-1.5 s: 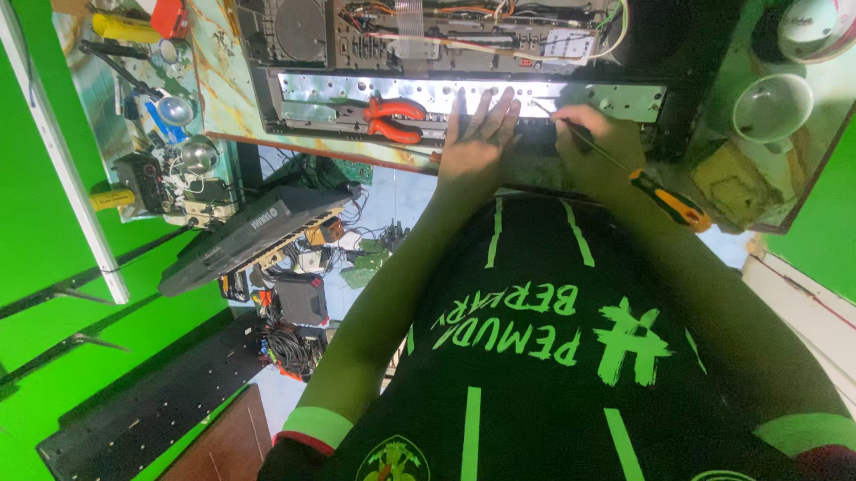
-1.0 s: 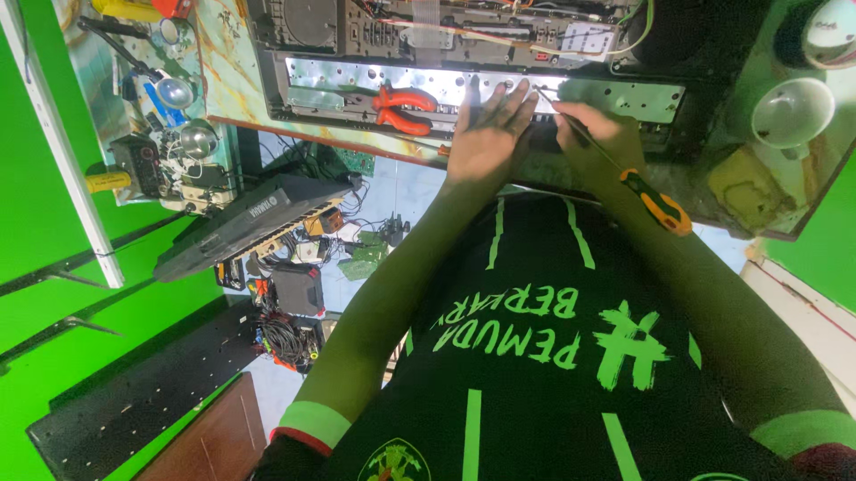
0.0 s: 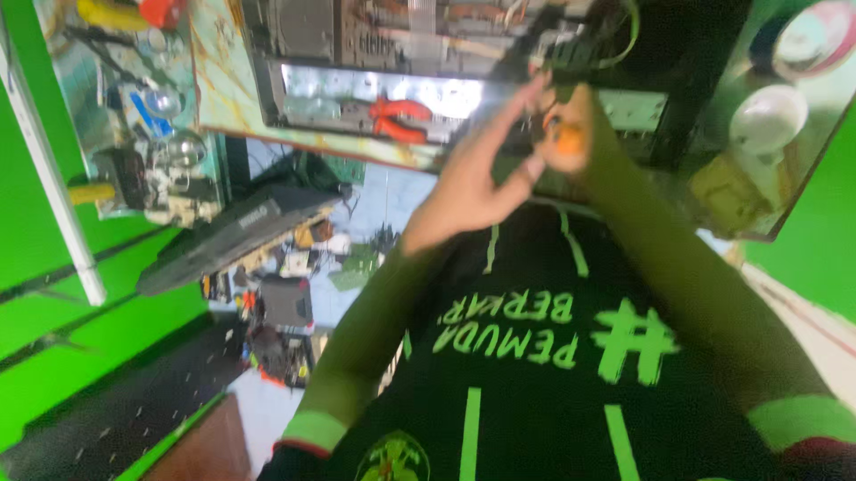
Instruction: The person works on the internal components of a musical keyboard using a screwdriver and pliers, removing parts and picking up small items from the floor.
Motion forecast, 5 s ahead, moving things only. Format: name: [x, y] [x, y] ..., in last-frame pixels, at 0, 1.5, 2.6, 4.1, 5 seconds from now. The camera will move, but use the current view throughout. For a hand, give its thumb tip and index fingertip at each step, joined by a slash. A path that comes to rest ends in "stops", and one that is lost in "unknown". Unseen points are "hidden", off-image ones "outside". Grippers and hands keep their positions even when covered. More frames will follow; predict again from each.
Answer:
orange and black screwdriver: [564, 135] [548, 43] [553, 35] [564, 37] [570, 47]
left hand: [532, 165]/[536, 98] [542, 87]/[539, 53] [546, 69]/[542, 19] [554, 69]/[553, 42] [553, 81]/[569, 28]
right hand: [529, 133]/[537, 128] [529, 62]/[539, 30] [540, 59]/[582, 52] [547, 36]/[577, 40] [554, 80]/[599, 52]

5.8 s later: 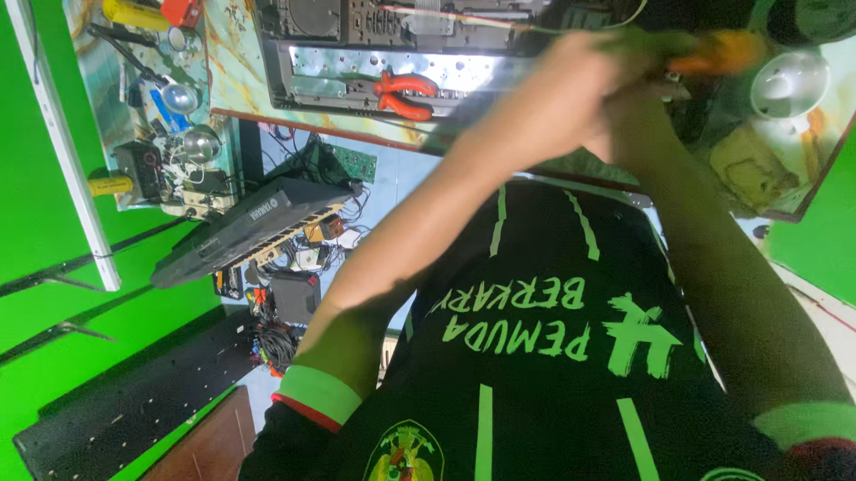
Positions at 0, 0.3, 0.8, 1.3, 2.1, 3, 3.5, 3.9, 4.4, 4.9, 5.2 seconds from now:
orange and black screwdriver: [675, 61] [669, 138] [645, 160] [650, 156] [649, 151] [590, 51] [601, 25] [606, 20] [660, 52] [707, 78] [733, 93]
left hand: [610, 103]/[619, 77] [546, 83]/[544, 45] [530, 86]/[524, 58] [529, 86]/[524, 59] [526, 89]/[523, 65] [576, 77]/[584, 37] [574, 56]/[583, 8] [588, 45]/[588, 29] [655, 23]/[649, 24] [646, 26]/[638, 24] [639, 86]/[652, 77]
right hand: [564, 97]/[572, 68] [576, 85]/[571, 73] [565, 97]/[559, 87] [565, 96]/[557, 86] [563, 91]/[555, 81] [558, 66]/[559, 59] [576, 51]/[587, 25] [619, 24]/outside [683, 10]/[679, 6] [733, 10]/[711, 9] [570, 74]/[555, 80]

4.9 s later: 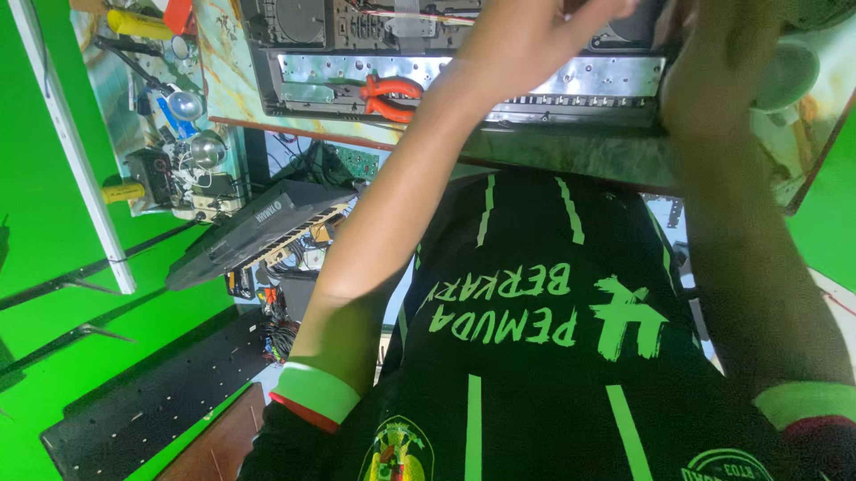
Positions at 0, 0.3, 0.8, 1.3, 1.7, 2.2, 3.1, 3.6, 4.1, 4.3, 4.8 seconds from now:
orange and black screwdriver: [691, 62] [719, 76] [644, 159] [617, 158] [611, 157] [615, 155] [612, 157] [633, 154] stops
left hand: [620, 10]/[615, 9] [620, 72]/[634, 63] [504, 64]/[504, 45] [505, 64]/[507, 45] [502, 69]/[505, 46] [507, 68]/[506, 47] [507, 63]/[503, 48] [501, 96]/[513, 69] [501, 101]/[498, 109] [508, 87]/[521, 62] [510, 85]/[527, 57]
right hand: outside [555, 64]/[542, 71] [553, 81]/[544, 80] [540, 96]/[538, 79] [536, 102]/[534, 79] [537, 104]/[531, 86] [536, 94]/[532, 77] [555, 79]/[545, 76] stops

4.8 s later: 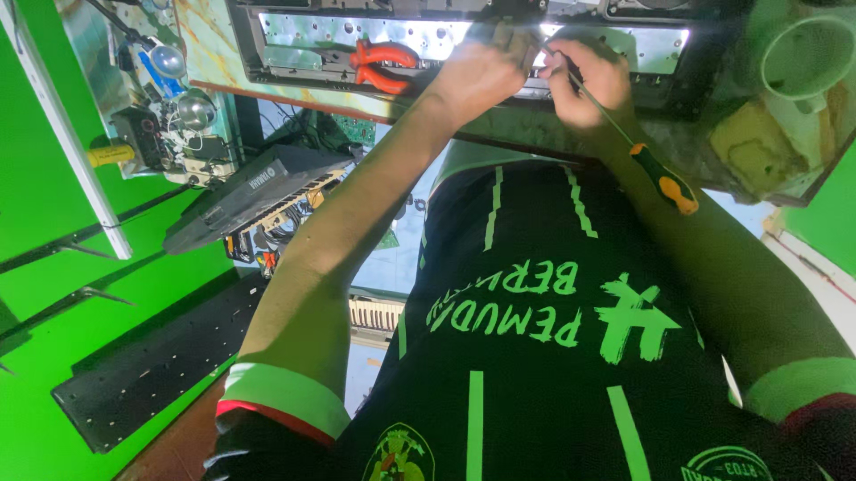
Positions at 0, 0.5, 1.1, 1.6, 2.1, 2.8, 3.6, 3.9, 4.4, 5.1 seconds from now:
orange and black screwdriver: [639, 151] [662, 118] [637, 49] outside [489, 29] [562, 53] [426, 162] [417, 174] [430, 147] [470, 131]
small black keyboard part: hidden [496, 59] [509, 72] [570, 75] [620, 102] [661, 35] [616, 118] [568, 118] [583, 123] [631, 109]
left hand: [507, 66]/[527, 35] [519, 49]/[514, 32] [537, 62]/[540, 56] [578, 83]/[583, 35] [507, 56]/[523, 77] [561, 58]/[578, 63] [431, 171]/[450, 164] [419, 183]/[439, 180] [433, 159]/[449, 161] [475, 139]/[485, 149]
right hand: [552, 60]/[549, 54] [581, 66]/[556, 42] [553, 53]/[555, 45] [555, 92]/[568, 87] [578, 127]/[591, 111] [628, 61]/[625, 60] [603, 113]/[595, 116] [575, 126]/[566, 128] [574, 120]/[568, 123] [608, 114]/[606, 118]

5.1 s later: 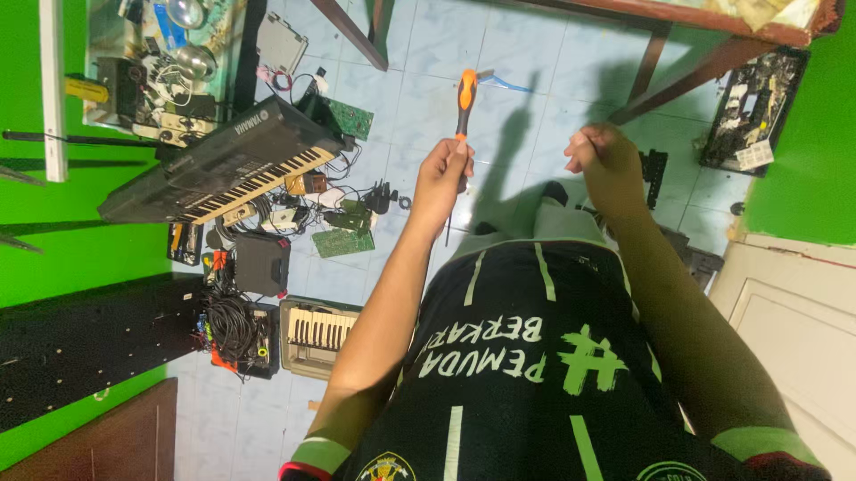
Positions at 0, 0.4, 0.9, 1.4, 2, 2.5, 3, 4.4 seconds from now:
orange and black screwdriver: [460, 138] [448, 158] [444, 76] [406, 5] outside outside outside [399, 2]
marble-patterned wooden table: [655, 11] [655, 11] [655, 11] outside outside outside outside outside
left hand: [464, 145]/[471, 156] [459, 156]/[472, 167] [459, 61]/[475, 57] outside outside outside outside outside/[425, 12]
right hand: [577, 139]/[574, 144] [638, 121]/[620, 120] [653, 47]/[625, 49] [602, 20]/[581, 29] [614, 6]/[602, 10] outside/[589, 2] [591, 1]/[579, 5] outside

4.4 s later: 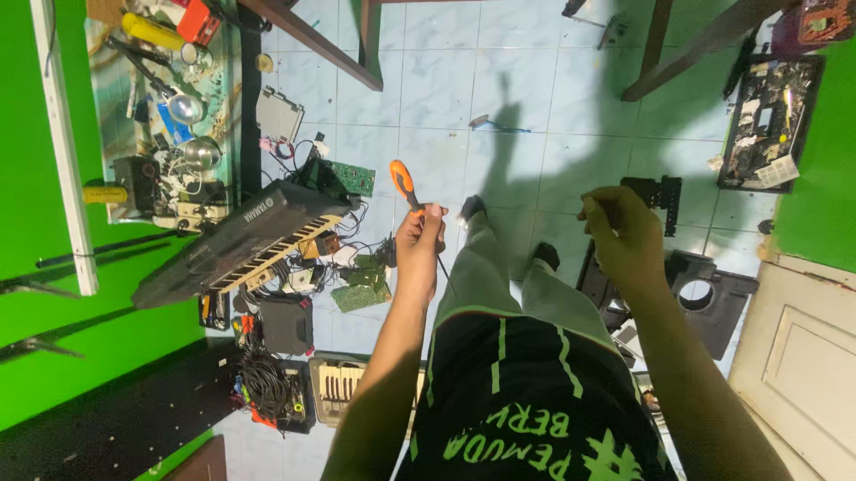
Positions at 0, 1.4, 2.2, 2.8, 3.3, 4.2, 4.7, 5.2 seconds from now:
orange and black screwdriver: [417, 210] [436, 174] [491, 94] [490, 85] [501, 89] stops
left hand: [435, 207]/[443, 212] [441, 172]/[441, 158] [495, 94]/[500, 95] [495, 85]/[497, 86] [500, 86]/[499, 94] stops
right hand: [588, 203]/[586, 197] [537, 171]/[538, 162] [531, 90]/[531, 86] [528, 70]/[529, 68] [527, 60]/[529, 60] [510, 36]/[515, 35] [510, 29]/[513, 32] [515, 46]/[519, 37]

